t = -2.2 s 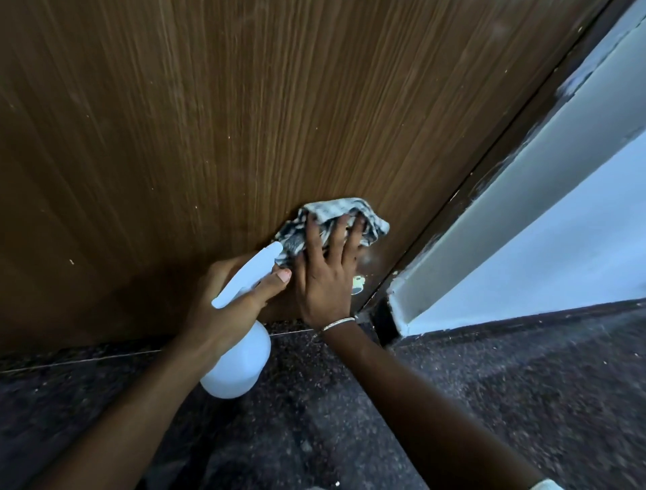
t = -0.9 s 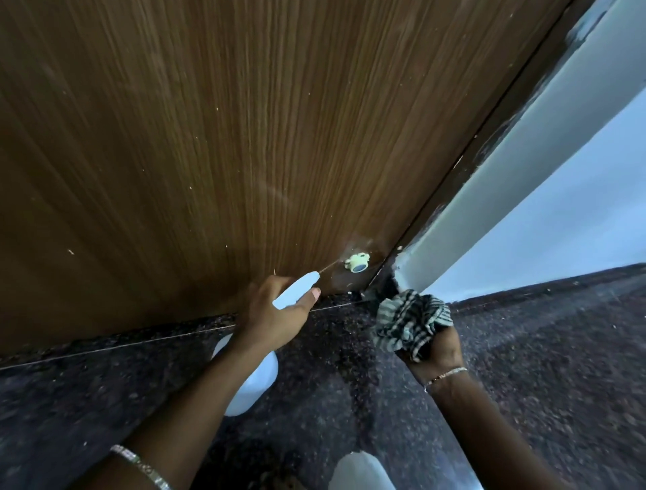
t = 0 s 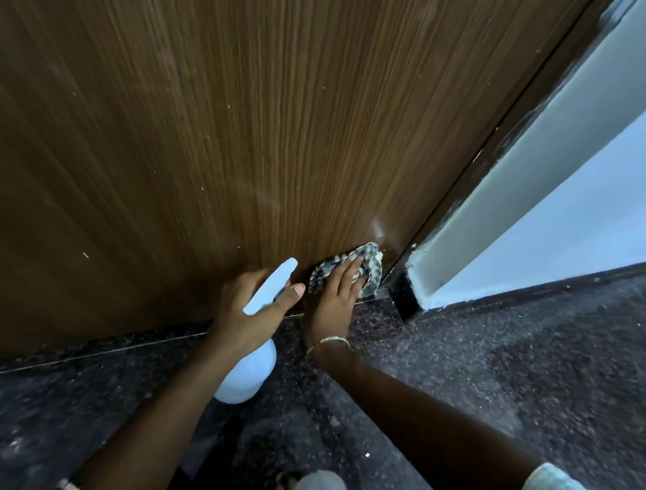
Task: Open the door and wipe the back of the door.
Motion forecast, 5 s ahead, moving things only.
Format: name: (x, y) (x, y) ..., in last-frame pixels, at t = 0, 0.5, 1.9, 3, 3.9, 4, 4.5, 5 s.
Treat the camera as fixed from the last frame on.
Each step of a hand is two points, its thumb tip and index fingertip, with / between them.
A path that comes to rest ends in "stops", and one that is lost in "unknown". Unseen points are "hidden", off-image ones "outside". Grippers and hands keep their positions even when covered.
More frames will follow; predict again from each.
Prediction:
white spray bottle: (250, 349) (253, 350) (241, 354) (233, 353) (237, 363) (236, 361) (233, 357) (228, 358)
checkered cloth: (347, 269) (327, 279) (353, 293) (383, 250) (375, 275) (361, 272) (370, 268) (363, 290)
left hand: (302, 283)/(284, 300) (303, 284)/(290, 296) (290, 289)/(276, 305) (285, 284)/(272, 297) (289, 287)/(276, 302) (288, 286)/(275, 300) (281, 285)/(270, 298) (277, 286)/(266, 301)
right hand: (325, 294)/(353, 257) (309, 289)/(334, 281) (344, 290)/(371, 280) (354, 259)/(396, 252) (373, 268)/(384, 267) (358, 257)/(386, 263) (368, 259)/(365, 256) (365, 283)/(362, 280)

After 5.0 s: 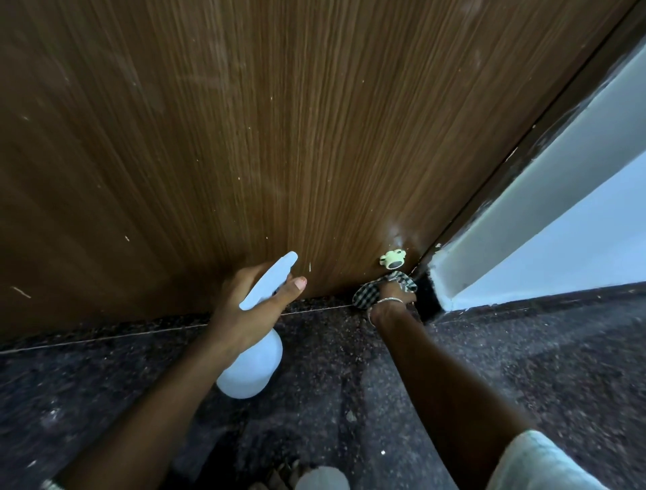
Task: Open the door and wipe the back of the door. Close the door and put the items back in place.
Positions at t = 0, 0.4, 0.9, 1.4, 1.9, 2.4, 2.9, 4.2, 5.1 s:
white spray bottle: (254, 343) (251, 344) (268, 343) (283, 339) (287, 332) (283, 331) (281, 297) hidden hidden
checkered cloth: (383, 289) (318, 289) (403, 275) (371, 260) (486, 132) (421, 263) (372, 293) hidden hidden
left hand: (303, 277)/(291, 292) (300, 275)/(291, 290) (319, 274)/(306, 288) (329, 271)/(317, 282) (331, 266)/(323, 268) (329, 264)/(318, 277) (326, 246)/(313, 259) unknown
right hand: (385, 282)/(382, 278) (310, 292)/(311, 283) (401, 273)/(417, 252) (361, 264)/(390, 237) (442, 183)/(492, 124) (404, 280)/(435, 253) (368, 300)/(363, 288) unknown

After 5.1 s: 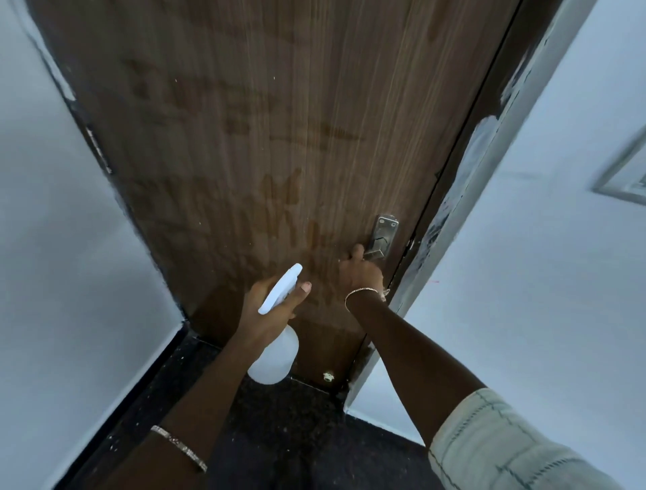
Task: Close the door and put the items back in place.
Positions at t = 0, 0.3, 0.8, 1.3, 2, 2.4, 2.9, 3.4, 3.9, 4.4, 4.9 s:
white spray bottle: (277, 335) (286, 344) (267, 412) outside outside outside outside outside outside (215, 420) (310, 314)
checkered cloth: (385, 294) (382, 303) (334, 397) outside (147, 481) outside outside outside outside (153, 475) (259, 393)
brown wooden door: (278, 167) (278, 167) (260, 179) (192, 233) outside outside outside outside outside outside (154, 163)
left hand: (309, 285)/(298, 283) (313, 282)/(301, 285) (294, 336)/(265, 324) outside outside outside outside outside outside (117, 468)/outside (275, 332)/(276, 347)
right hand: (353, 267)/(353, 261) (352, 281)/(352, 279) (287, 339)/(301, 293) outside outside/(74, 469) outside outside outside outside outside (245, 418)/(221, 438)

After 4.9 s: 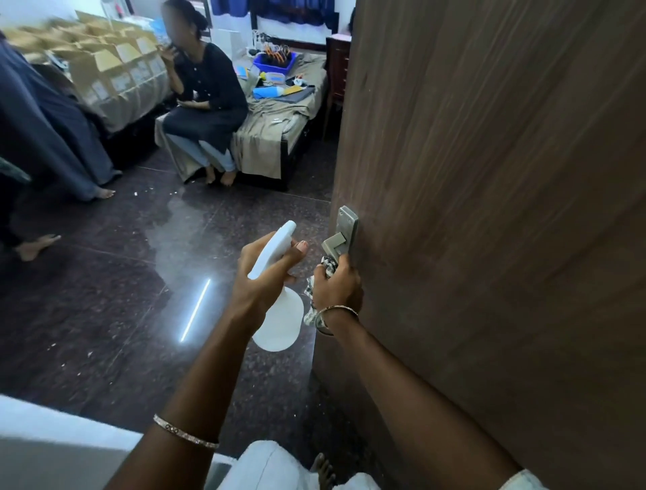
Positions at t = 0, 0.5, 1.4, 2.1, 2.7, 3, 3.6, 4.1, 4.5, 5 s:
white spray bottle: (278, 299) outside hidden hidden hidden hidden outside outside outside outside
checkered cloth: (317, 298) (266, 367) outside outside outside outside outside outside outside outside
left hand: (305, 242)/(303, 244) (237, 426)/(231, 430) unknown
right hand: (320, 266)/(332, 261) (253, 337)/(269, 324) outside outside outside outside outside outside outside outside

